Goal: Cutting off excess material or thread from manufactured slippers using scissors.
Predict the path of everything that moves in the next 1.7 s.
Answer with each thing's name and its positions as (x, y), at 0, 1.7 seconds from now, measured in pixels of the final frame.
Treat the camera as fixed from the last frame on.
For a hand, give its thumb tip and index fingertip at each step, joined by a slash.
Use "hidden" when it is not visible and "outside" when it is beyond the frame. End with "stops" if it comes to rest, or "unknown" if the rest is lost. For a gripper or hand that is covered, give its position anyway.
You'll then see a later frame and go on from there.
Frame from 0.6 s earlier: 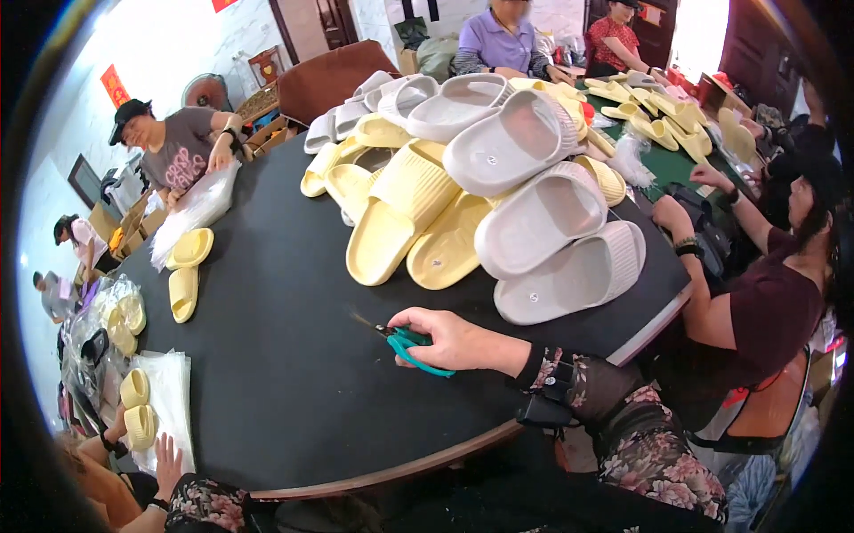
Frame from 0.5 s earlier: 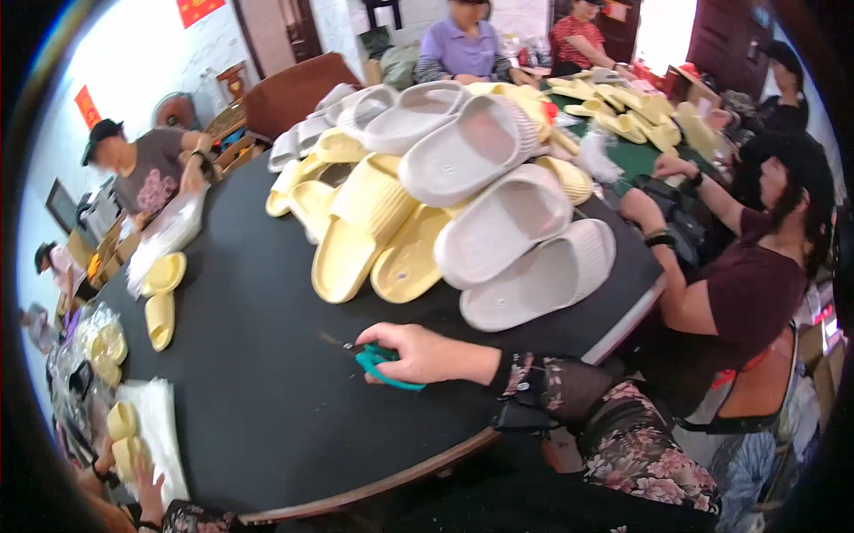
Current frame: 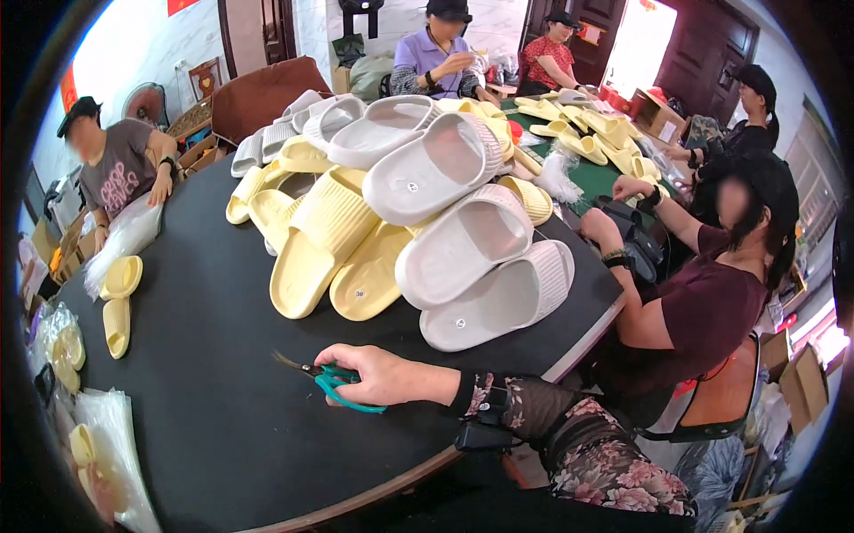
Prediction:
pair of yellow slippers: (88, 462) (217, 320)
left hand: (144, 461)/(127, 434) (142, 494)/(134, 467)

